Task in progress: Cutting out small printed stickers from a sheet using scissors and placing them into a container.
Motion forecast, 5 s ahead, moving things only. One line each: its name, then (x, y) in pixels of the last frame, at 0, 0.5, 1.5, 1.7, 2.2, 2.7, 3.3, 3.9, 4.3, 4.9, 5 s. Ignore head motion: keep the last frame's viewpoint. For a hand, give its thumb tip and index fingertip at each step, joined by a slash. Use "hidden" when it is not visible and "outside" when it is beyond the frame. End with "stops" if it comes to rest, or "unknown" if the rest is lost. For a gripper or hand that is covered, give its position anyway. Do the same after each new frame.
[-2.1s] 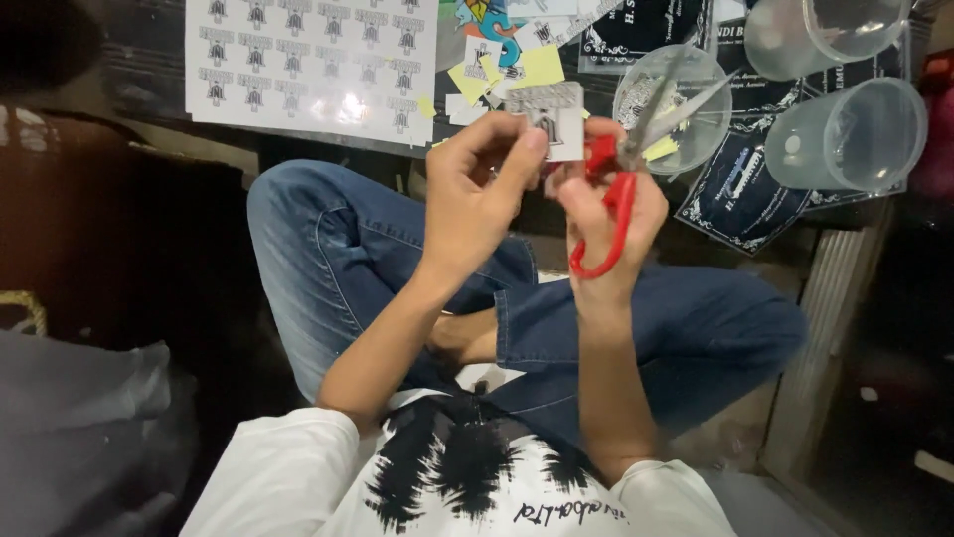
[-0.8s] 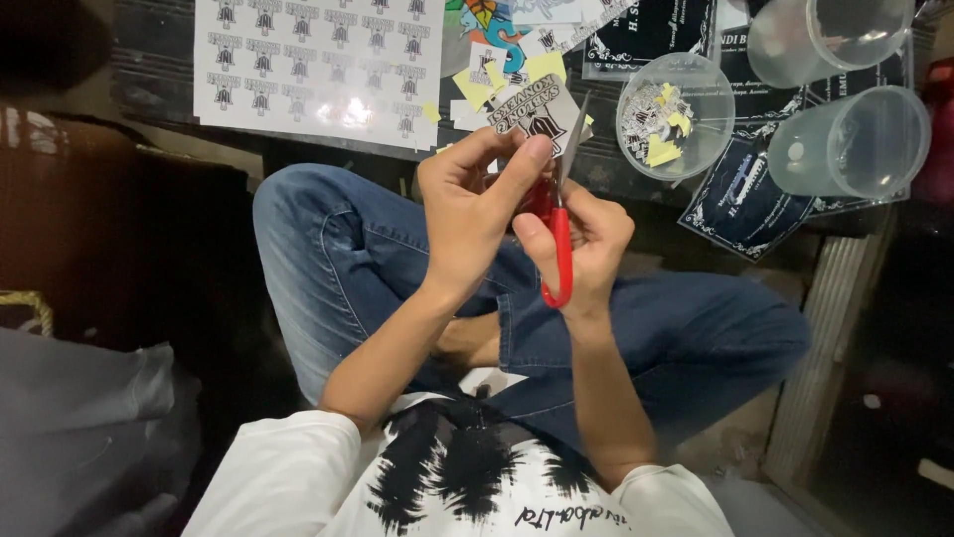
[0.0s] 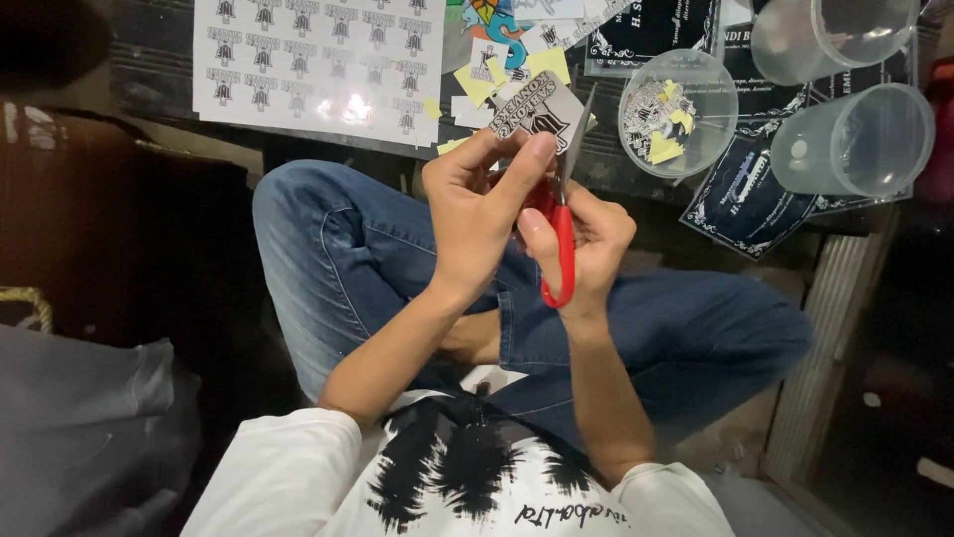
small black-and-white logo sticker: (538, 115) (538, 117) (537, 108) (538, 107) (532, 110) (531, 112) (534, 118) (526, 137) (533, 144) stops
left hand: (549, 140)/(547, 153) (551, 143)/(553, 153) (533, 133)/(534, 136) (534, 132)/(534, 136) (530, 132)/(532, 141) (530, 134)/(529, 149) (533, 140)/(534, 155) (531, 150)/(527, 156) (542, 154)/(543, 155) (540, 151)/(540, 165) (541, 153)/(540, 166)
right hand: (520, 209)/(527, 228) (523, 204)/(524, 235) (527, 219)/(529, 218) (528, 219)/(529, 219) (523, 219)/(524, 216) (518, 218)/(519, 220) (523, 218)/(521, 222) (537, 224)/(528, 205) (529, 210)/(541, 254) stops

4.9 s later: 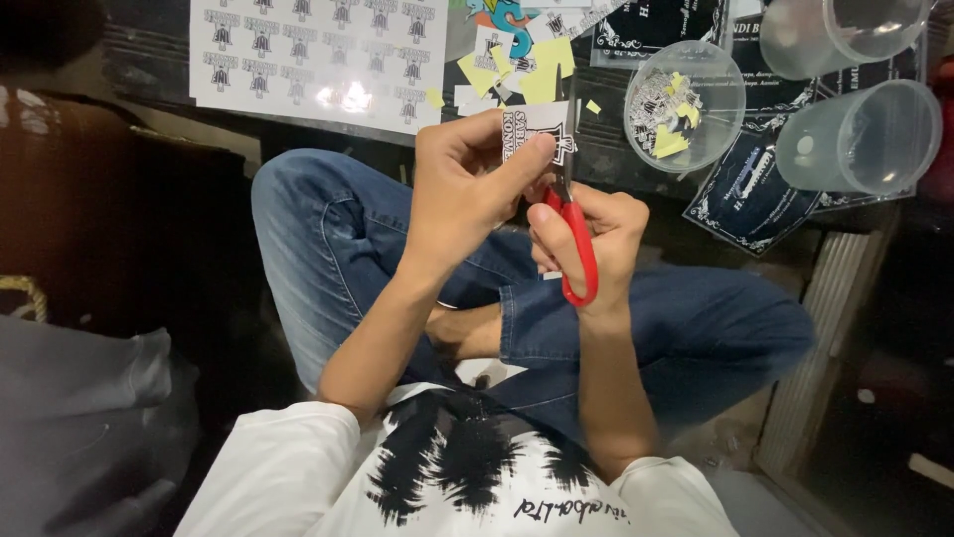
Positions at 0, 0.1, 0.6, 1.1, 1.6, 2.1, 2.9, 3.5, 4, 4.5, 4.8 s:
red-handled scissors: (566, 198) (567, 199) (565, 194) (629, 164) (631, 165) (559, 205) (568, 199) stops
small black-and-white logo sticker: (537, 136) (537, 136) (536, 137) (532, 177) (572, 115) (549, 102) (561, 110) stops
left hand: (548, 142)/(547, 156) (548, 144)/(547, 158) (543, 144)/(540, 157) (544, 187)/(530, 198) (556, 143)/(561, 148) (538, 129)/(544, 135) (548, 137)/(555, 136) (545, 135)/(554, 134) (546, 136)/(556, 135) (546, 137)/(559, 134) (550, 142)/(560, 138)
right hand: (533, 200)/(545, 245) (535, 200)/(544, 245) (535, 193)/(543, 235) (560, 172)/(587, 141) (571, 169)/(593, 139) (506, 246)/(525, 204) (525, 227)/(534, 218) (524, 225)/(533, 227) (528, 216)/(537, 237) stops

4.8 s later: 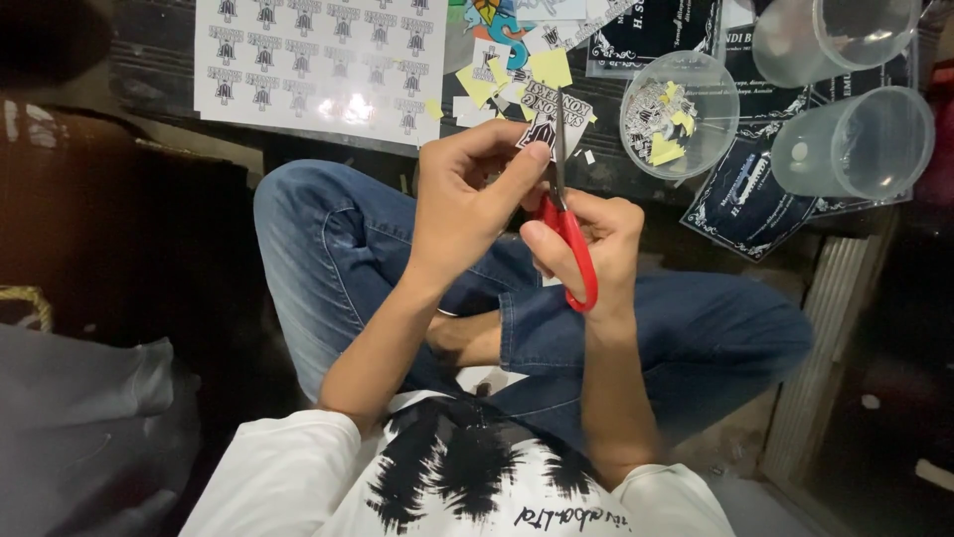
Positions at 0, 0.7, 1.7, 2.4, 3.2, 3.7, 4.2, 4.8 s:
small black-and-white logo sticker: (552, 121) (541, 124) (541, 128) (544, 136) (542, 144) (542, 137) (539, 156) (548, 161)
left hand: (542, 148)/(552, 144) (535, 140)/(539, 151) (534, 142)/(538, 161) (538, 152)/(543, 166) (540, 158)/(549, 165) (535, 149)/(541, 165) (528, 140)/(538, 151) (534, 146)/(537, 154)

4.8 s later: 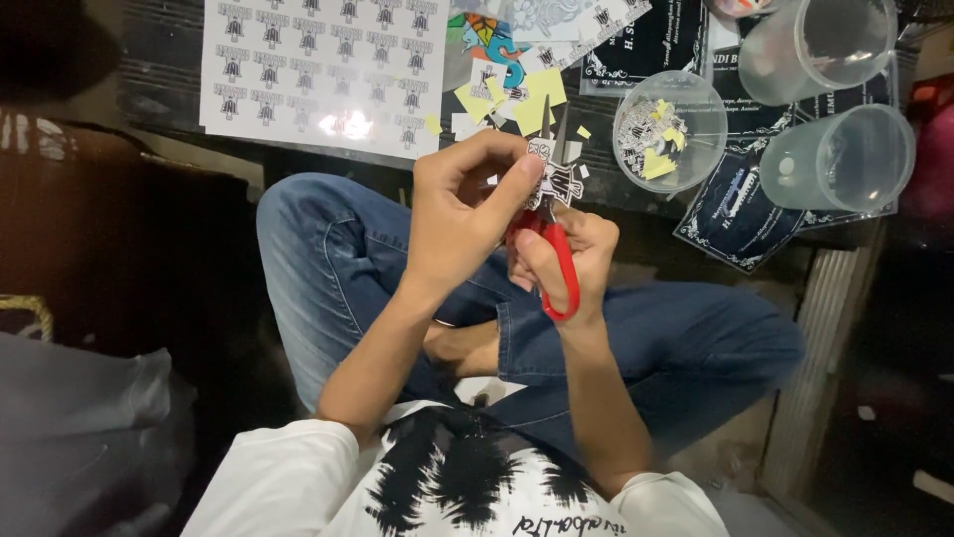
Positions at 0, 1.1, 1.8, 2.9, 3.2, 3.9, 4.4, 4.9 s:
red-handled scissors: (549, 219) (548, 220) (625, 182) (563, 217) (612, 195) (643, 184) (563, 213) (560, 209)
small black-and-white logo sticker: (549, 173) (552, 176) (539, 202) (541, 181) (538, 177) (537, 186) (522, 152) (525, 157)
left hand: (535, 159)/(538, 167) (537, 160)/(542, 173) (547, 180)/(554, 187) (529, 156)/(563, 175) (539, 163)/(559, 149) (536, 182)/(553, 183) (528, 147)/(538, 152) (537, 151)/(541, 159)
right hand: (517, 227)/(534, 266) (519, 224)/(532, 266) (560, 185)/(585, 159) (530, 231)/(535, 221) (558, 217)/(566, 166) (565, 201)/(625, 143) (523, 251)/(536, 196) (523, 234)/(531, 192)

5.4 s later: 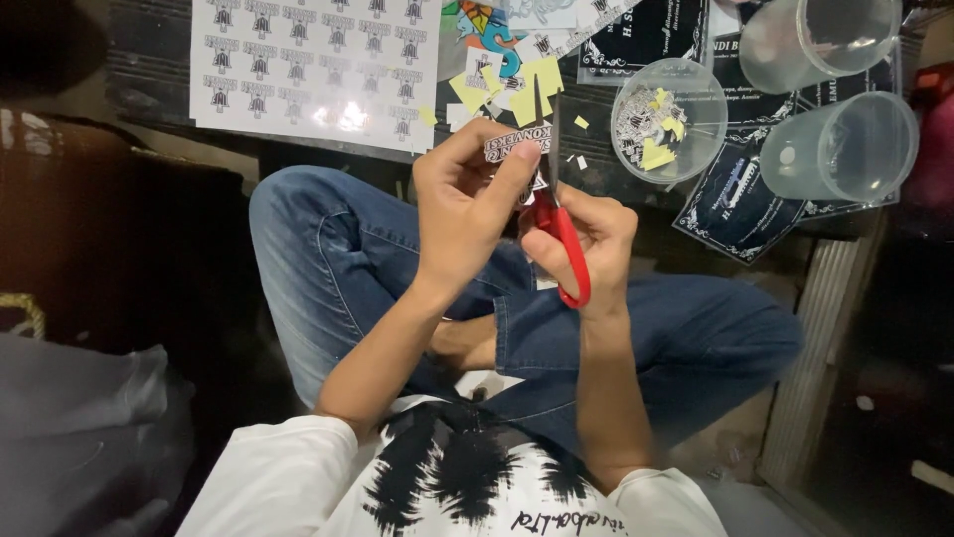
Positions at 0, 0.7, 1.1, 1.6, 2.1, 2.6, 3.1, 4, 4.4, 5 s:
small black-and-white logo sticker: (523, 154) (524, 156) (525, 157) (530, 164) (548, 168) (550, 169) (530, 170) (527, 164) (527, 165) (502, 156)
left hand: (531, 149)/(534, 160) (531, 147)/(536, 156) (531, 151)/(537, 156) (537, 160)/(547, 159) (537, 157)/(544, 167) (542, 158)/(549, 166) (527, 152)/(535, 164) (526, 143)/(539, 151) (527, 145)/(537, 153) (509, 136)/(522, 147)
right hand: (518, 234)/(518, 212) (515, 225)/(530, 249) (520, 223)/(535, 255) (519, 223)/(525, 255) (525, 221)/(528, 257) (524, 215)/(529, 261) (528, 221)/(541, 264) (524, 221)/(533, 263) (522, 219)/(528, 267) (523, 225)/(524, 251)

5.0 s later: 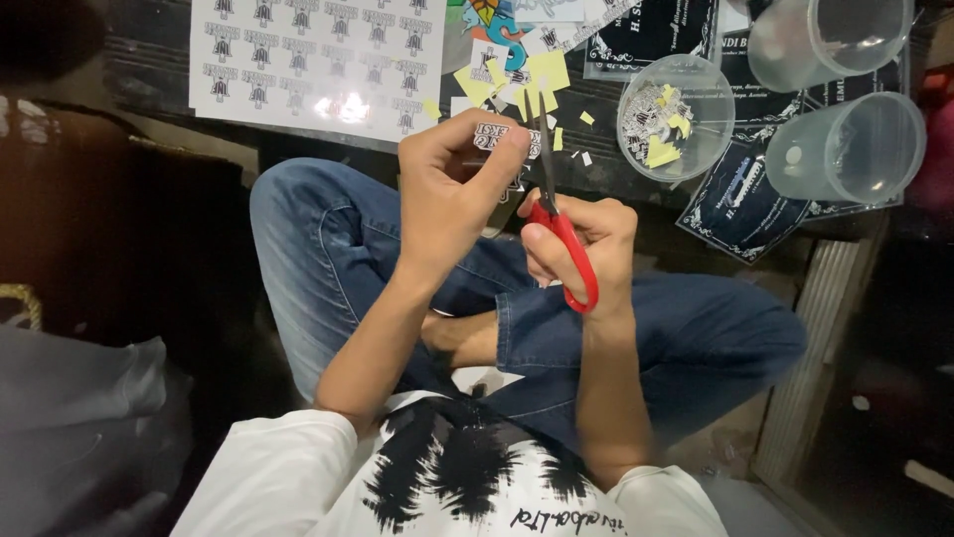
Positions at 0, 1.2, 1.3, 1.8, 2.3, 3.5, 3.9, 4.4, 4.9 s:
red-handled scissors: (550, 209) (551, 210) (550, 209) (550, 214) (550, 210) (658, 132) (717, 106) (659, 93) (646, 85)
small black-and-white logo sticker: (508, 151) (530, 162) (524, 160) (503, 161) (520, 162) (579, 132) (666, 105) hidden hidden
square white logo sticker piece: (489, 58) (489, 58) (489, 58) (489, 58) (489, 58) (489, 58) (489, 58) (514, 64) (506, 58)
left hand: (516, 130)/(529, 142) (537, 141)/(544, 148) (532, 137)/(543, 145) (515, 144)/(523, 150) (528, 141)/(536, 149) (566, 128)/(564, 139) (460, 86)/(460, 94) (473, 83)/(470, 60) (479, 75)/(474, 50)
right hand: (528, 221)/(529, 248) (525, 217)/(527, 266) (522, 218)/(530, 265) (529, 229)/(526, 243) (528, 216)/(532, 263) (601, 130)/(628, 113) (683, 107)/(692, 117) (636, 87)/(648, 71) (625, 86)/(631, 71)

